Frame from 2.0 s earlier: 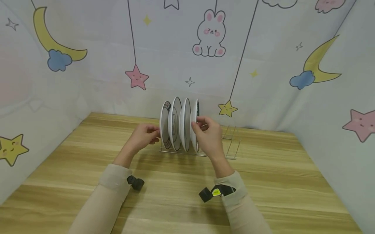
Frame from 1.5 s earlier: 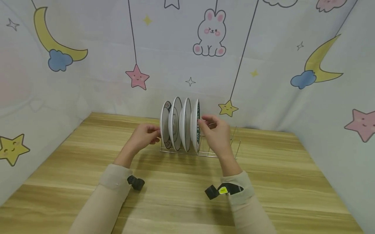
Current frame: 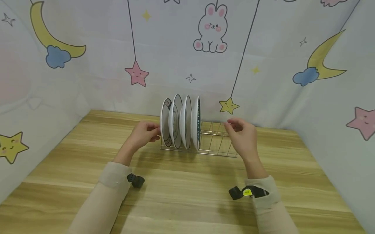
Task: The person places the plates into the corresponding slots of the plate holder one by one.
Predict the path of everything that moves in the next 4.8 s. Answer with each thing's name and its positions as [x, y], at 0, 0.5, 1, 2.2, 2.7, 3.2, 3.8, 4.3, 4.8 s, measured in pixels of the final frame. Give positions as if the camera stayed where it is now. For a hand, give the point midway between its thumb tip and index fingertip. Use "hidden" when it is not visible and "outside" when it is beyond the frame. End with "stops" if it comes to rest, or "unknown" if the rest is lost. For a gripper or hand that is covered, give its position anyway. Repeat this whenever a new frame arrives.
left hand: [159, 129] [159, 129] [159, 129] [159, 129] [159, 129] [159, 129] [159, 129] [156, 133] [153, 139]
right hand: [222, 122] [227, 124] [229, 126] [226, 130] [231, 130] [236, 132] [235, 137] [235, 140] [236, 144]

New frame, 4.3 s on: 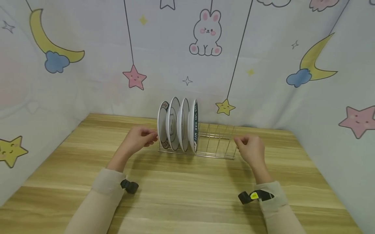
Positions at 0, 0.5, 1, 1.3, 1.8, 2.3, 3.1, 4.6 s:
wire plate rack with plates: [199, 143] [198, 145] [197, 147] [196, 148] [192, 149] [188, 149] [184, 148] [181, 153]
left hand: [154, 135] [151, 141] [152, 146] [157, 149] [166, 154] [174, 154] [185, 151] [184, 153]
right hand: [231, 141] [232, 145] [231, 149] [230, 151] [226, 153] [220, 155] [212, 158] [195, 169]

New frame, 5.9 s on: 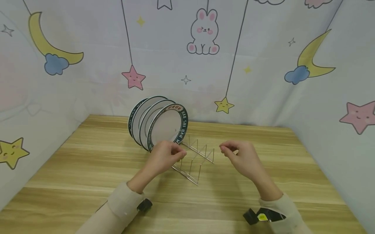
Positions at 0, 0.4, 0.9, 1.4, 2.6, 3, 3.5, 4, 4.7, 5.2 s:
wire plate rack with plates: [180, 151] [180, 151] [181, 152] [180, 152] [183, 154] [184, 154] [185, 154] [187, 155] [189, 156] [191, 157]
right hand: [216, 147] [215, 144] [209, 149] [208, 150] [207, 157] [206, 160] [205, 163] [204, 168] [202, 173] [201, 175]

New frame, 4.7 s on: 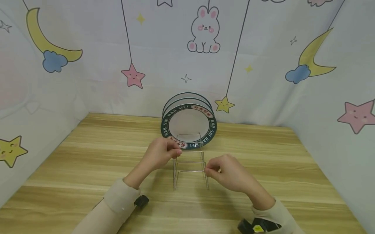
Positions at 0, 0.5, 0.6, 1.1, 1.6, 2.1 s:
wire plate rack with plates: [189, 155] [191, 156] [192, 157] [194, 159] stops
right hand: [202, 172] [201, 174] [201, 176] [203, 179] stops

